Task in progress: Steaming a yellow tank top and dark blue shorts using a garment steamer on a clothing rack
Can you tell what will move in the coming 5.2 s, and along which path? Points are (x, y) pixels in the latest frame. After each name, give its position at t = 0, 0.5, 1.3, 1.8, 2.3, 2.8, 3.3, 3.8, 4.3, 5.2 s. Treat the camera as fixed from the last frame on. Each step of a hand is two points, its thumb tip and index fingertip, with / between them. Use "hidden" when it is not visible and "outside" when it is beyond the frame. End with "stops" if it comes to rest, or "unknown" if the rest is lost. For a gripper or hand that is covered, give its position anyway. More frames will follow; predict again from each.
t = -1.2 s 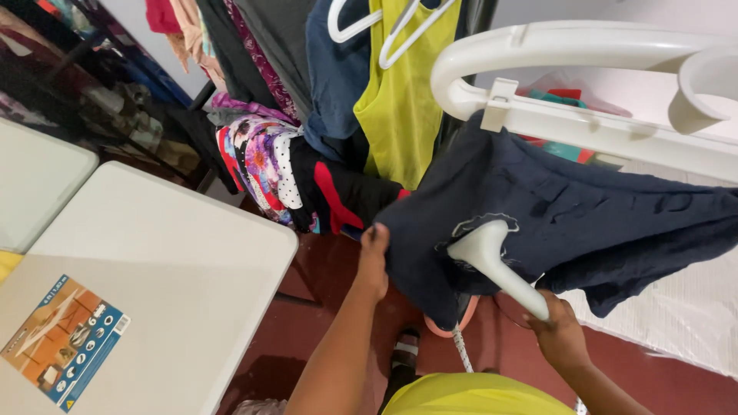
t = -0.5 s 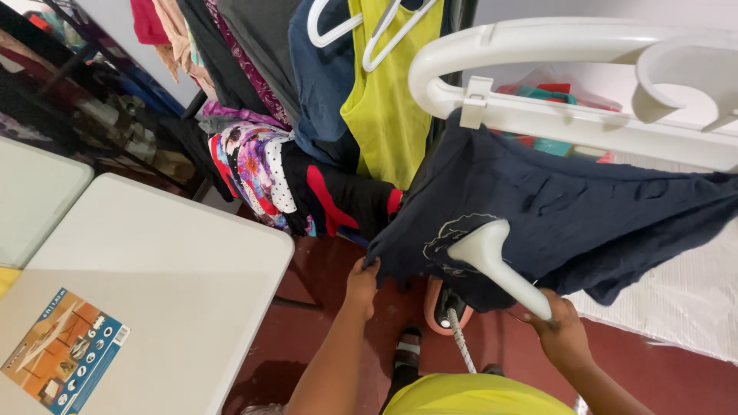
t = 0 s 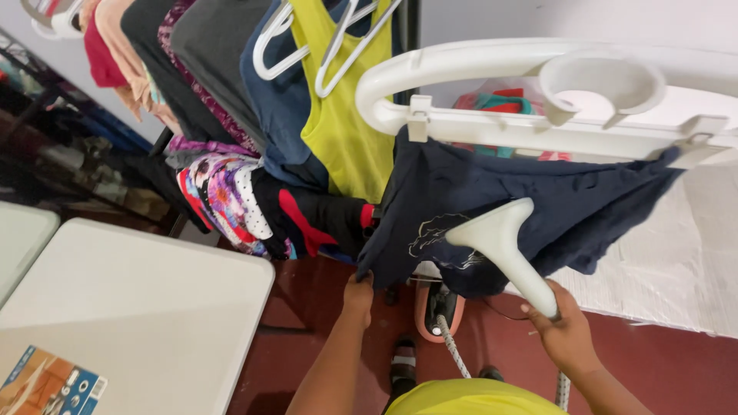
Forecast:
white garment steamer wand: (505, 249) (534, 242) (596, 241) outside outside outside outside outside outside (619, 135)
dark blue shorts: (507, 207) (517, 221) (552, 269) (552, 269) (552, 269) (552, 269) (552, 269) (552, 269) (552, 269) (518, 271)
left hand: (368, 274)/(369, 272) (403, 257)/(390, 242) (416, 219)/(415, 203) (420, 215)/(421, 196) (413, 211)/(416, 197) (442, 218)/(450, 202) (612, 49)/(591, 36) (578, 90)/(590, 58) (406, 152)/(396, 146) (431, 155)/(415, 153)
right hand: (528, 314)/(542, 283) (548, 305)/(567, 277) (572, 285)/(586, 255) (648, 221)/(673, 174) (648, 175)/(675, 130) outside outside outside (630, 36)/outside (606, 164)/(727, 72)

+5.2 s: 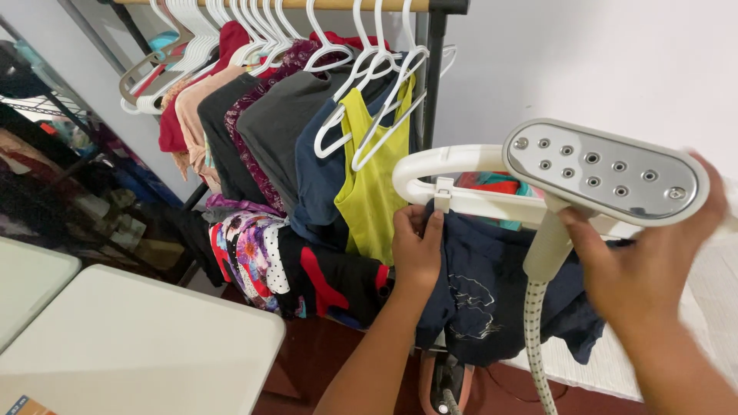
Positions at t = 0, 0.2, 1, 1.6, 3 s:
dark blue shorts: (505, 282) (505, 268) (506, 308) (542, 302) (705, 402)
left hand: (437, 216)/(424, 214) (437, 215)/(431, 213) (444, 246)/(449, 245) (477, 272)/(480, 267) (641, 300)/(629, 303)
right hand: (570, 225)/(634, 167) (509, 290)/(505, 280) (440, 194)/(447, 176) (652, 266)/(673, 260) (684, 242)/(675, 221)

